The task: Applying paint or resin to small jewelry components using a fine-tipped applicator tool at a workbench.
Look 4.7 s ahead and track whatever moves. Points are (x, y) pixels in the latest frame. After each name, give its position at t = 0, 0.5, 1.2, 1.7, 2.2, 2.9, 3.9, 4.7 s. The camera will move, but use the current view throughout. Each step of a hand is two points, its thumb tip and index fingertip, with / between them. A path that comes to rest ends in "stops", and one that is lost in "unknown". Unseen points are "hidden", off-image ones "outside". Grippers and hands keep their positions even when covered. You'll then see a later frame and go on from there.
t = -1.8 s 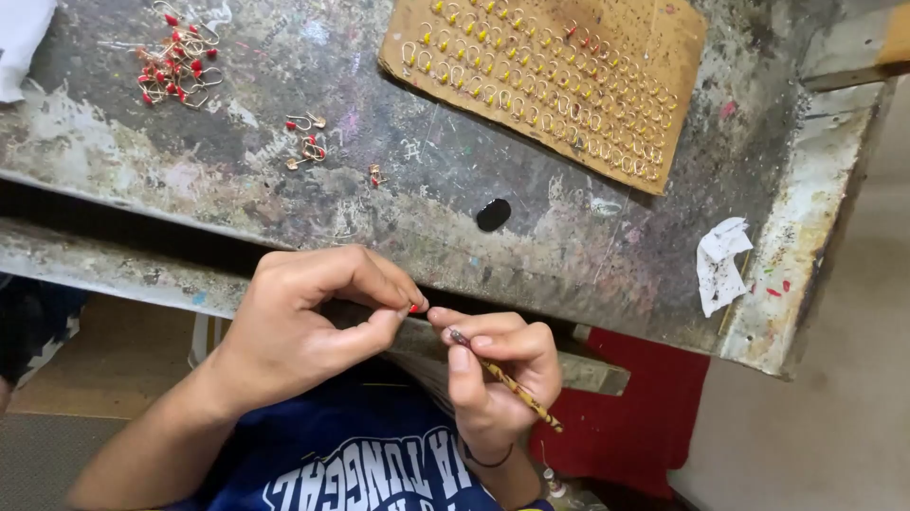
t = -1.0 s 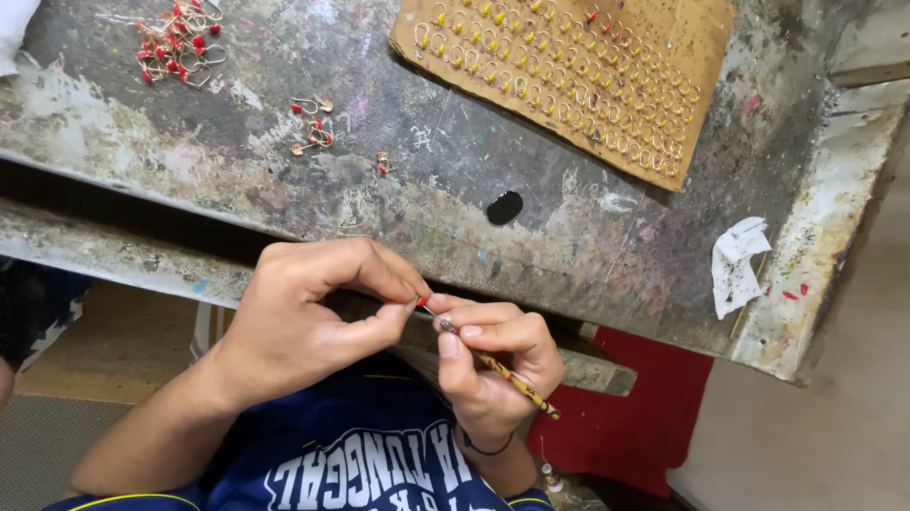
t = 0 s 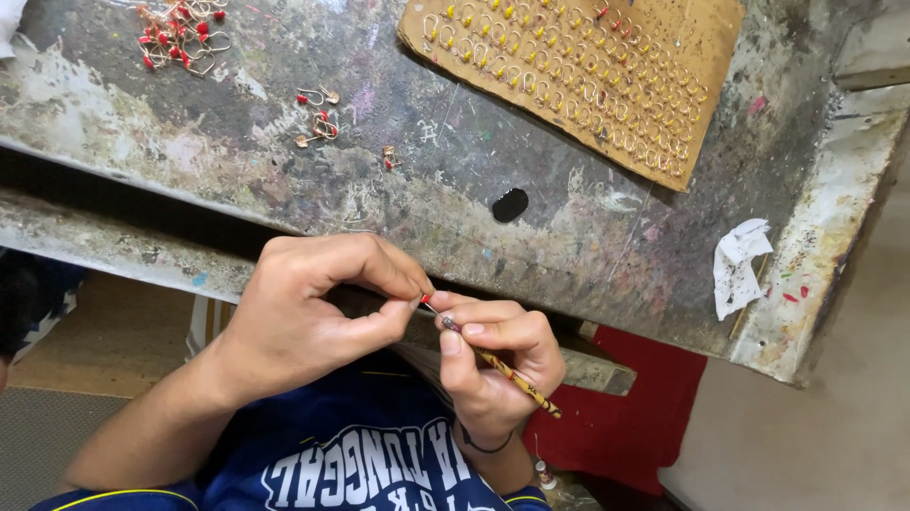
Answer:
fine-tipped applicator with patterned yellow handle: (496, 363) (499, 360) (498, 359) (498, 360) (496, 362) (494, 362) (601, 269) (567, 388)
gold hook earring with red charm: (425, 298) (427, 297) (426, 297) (425, 298) (425, 297) (425, 299) (415, 303) (407, 305)
right hand: (447, 329)/(471, 338) (452, 325)/(478, 333) (452, 323)/(478, 335) (452, 326)/(477, 335) (453, 328)/(478, 337) (451, 328)/(474, 336) (560, 231)/(565, 234) (530, 358)/(551, 351)

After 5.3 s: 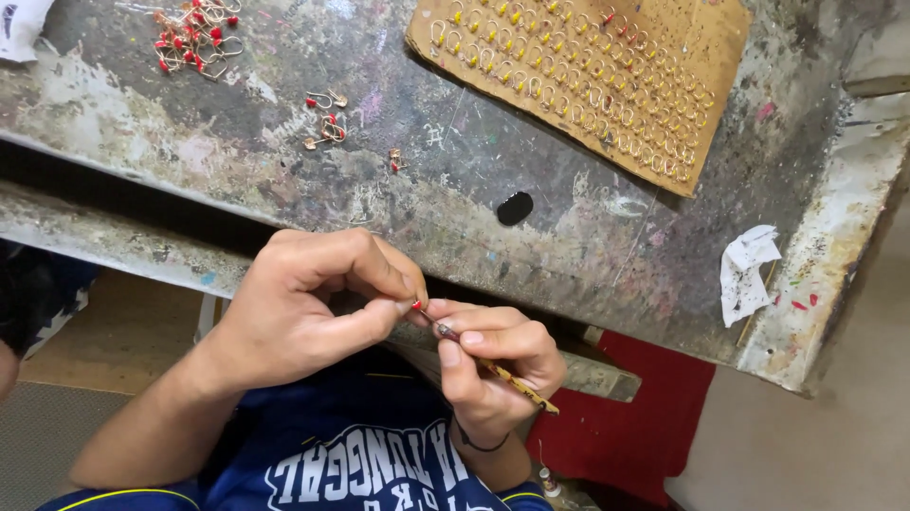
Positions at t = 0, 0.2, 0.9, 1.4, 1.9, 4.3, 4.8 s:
fine-tipped applicator with patterned yellow handle: (492, 366) (490, 366) (490, 365) (490, 365) (488, 366) (670, 390) (669, 384)
right hand: (445, 338)/(472, 346) (443, 338)/(467, 343) (445, 337)/(470, 345) (445, 340)/(470, 342) (444, 342)/(469, 345) (646, 348)/(655, 352) (644, 345)/(653, 347)

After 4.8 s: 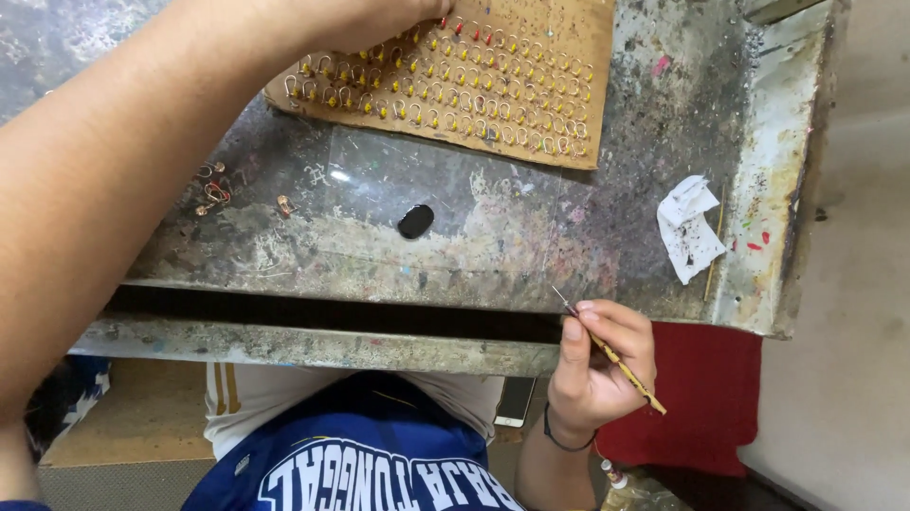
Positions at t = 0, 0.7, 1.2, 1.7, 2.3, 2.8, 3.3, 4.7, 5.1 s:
fine-tipped applicator with patterned yellow handle: (609, 352) (614, 363) (595, 357) (538, 316) (489, 261) (499, 263) (440, 376) (429, 369) (428, 369)
gold hook earring with red charm: hidden hidden hidden hidden (329, 320) (341, 318) (352, 316) stops
right hand: (577, 319)/(588, 319) (581, 332)/(594, 332) (561, 326)/(576, 328) (500, 289)/(509, 286) (459, 241)/(456, 241) (472, 243)/(474, 241) (396, 347)/(419, 353) (382, 344)/(403, 349) (381, 345)/(402, 349)

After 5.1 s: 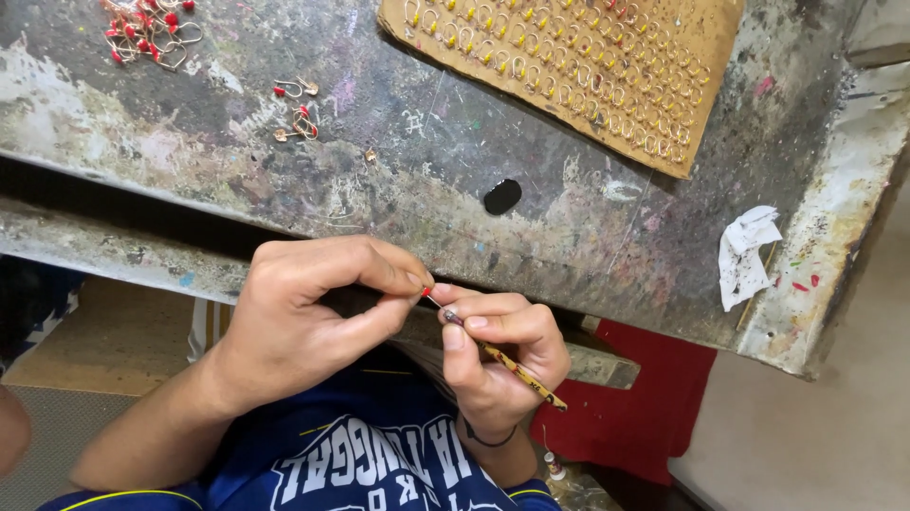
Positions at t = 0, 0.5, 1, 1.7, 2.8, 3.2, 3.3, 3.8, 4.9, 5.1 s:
fine-tipped applicator with patterned yellow handle: (500, 356) (499, 356) (501, 354) (495, 357) (583, 335) (591, 259) (587, 258) (558, 376) (502, 352) (502, 353)
right hand: (450, 322)/(474, 331) (450, 323)/(474, 332) (462, 324)/(486, 324) (451, 323)/(473, 331) (534, 291)/(549, 294) (552, 224)/(554, 223) (550, 223)/(551, 223) (518, 334)/(533, 333) (450, 318)/(475, 329) (453, 318)/(476, 330)

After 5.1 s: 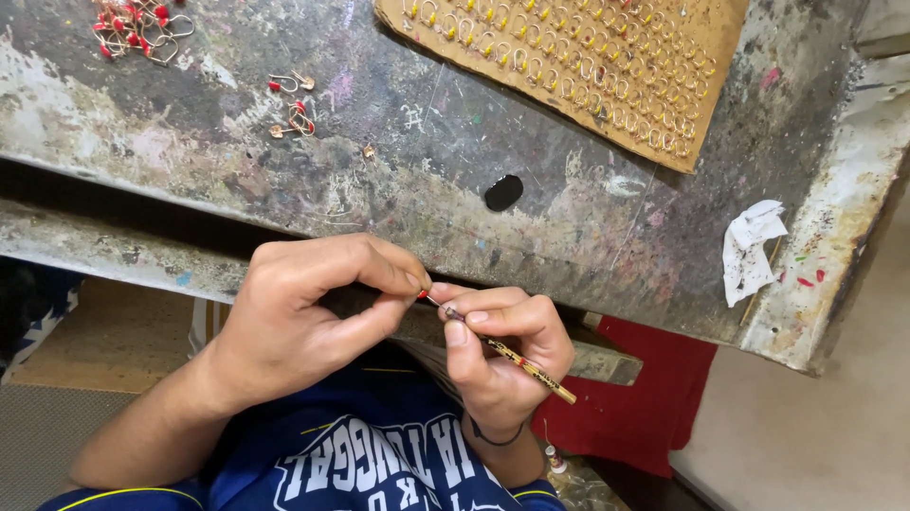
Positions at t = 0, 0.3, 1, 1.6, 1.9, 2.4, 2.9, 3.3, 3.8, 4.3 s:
fine-tipped applicator with patterned yellow handle: (503, 351) (502, 351) (503, 350) (499, 355) (497, 355) (568, 356) (589, 256) (590, 255) (504, 368) (496, 360)
right hand: (453, 316)/(477, 328) (451, 317)/(476, 326) (453, 317)/(478, 326) (449, 321)/(473, 329) (447, 322)/(471, 329) (525, 308)/(543, 313) (552, 214)/(551, 217) (554, 219)/(557, 220) (455, 342)/(484, 346) (448, 329)/(474, 336)

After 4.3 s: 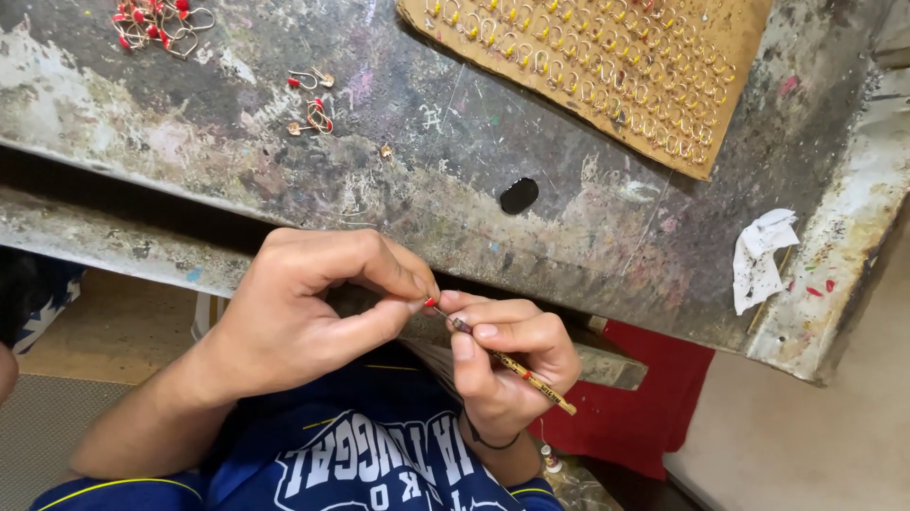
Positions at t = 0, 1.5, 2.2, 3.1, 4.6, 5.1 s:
fine-tipped applicator with patterned yellow handle: (508, 363) (504, 362) (503, 361) (763, 331) (660, 387) (662, 384)
right hand: (460, 331)/(485, 339) (459, 329)/(482, 337) (458, 329)/(482, 337) (752, 283)/(764, 298) (630, 351)/(639, 352) (631, 347)/(644, 347)

